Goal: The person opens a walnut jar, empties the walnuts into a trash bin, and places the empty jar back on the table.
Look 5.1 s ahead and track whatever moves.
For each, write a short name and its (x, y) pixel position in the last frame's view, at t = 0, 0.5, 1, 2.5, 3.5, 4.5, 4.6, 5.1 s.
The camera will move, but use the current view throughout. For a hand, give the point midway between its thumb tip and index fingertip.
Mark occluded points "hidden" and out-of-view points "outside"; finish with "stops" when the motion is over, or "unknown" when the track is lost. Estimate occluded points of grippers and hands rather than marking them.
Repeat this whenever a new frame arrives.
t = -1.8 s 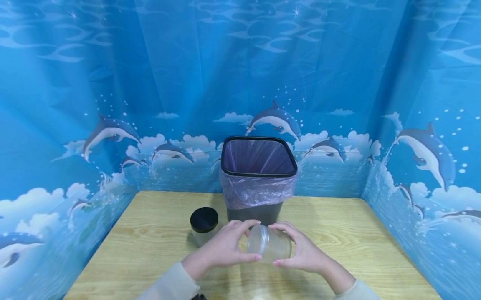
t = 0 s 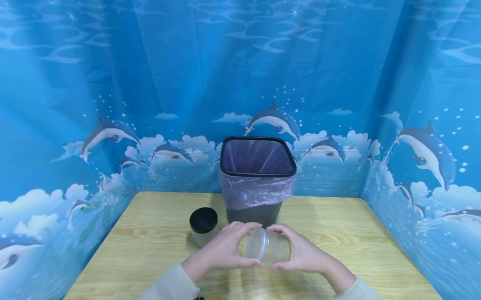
clear plastic jar: (274, 247) (274, 247) (274, 248) (283, 245) (300, 235) (303, 234) stops
clear jar lid: (256, 245) (257, 244) (257, 246) (273, 239) (291, 227) (297, 224) (297, 224) (303, 223)
left hand: (260, 244) (262, 243) (262, 244) (258, 243) (236, 236) (218, 229) (218, 229) (213, 227)
right hand: (270, 248) (271, 247) (270, 249) (283, 245) (301, 234) (306, 232) (306, 231) (311, 230)

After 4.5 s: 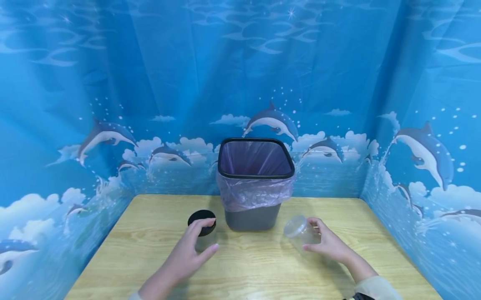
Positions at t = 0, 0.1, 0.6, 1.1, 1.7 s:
clear jar lid: (296, 226) (296, 226) (302, 224) (306, 227) (307, 227)
left hand: (217, 232) (216, 231) (211, 230) (207, 229) (201, 229)

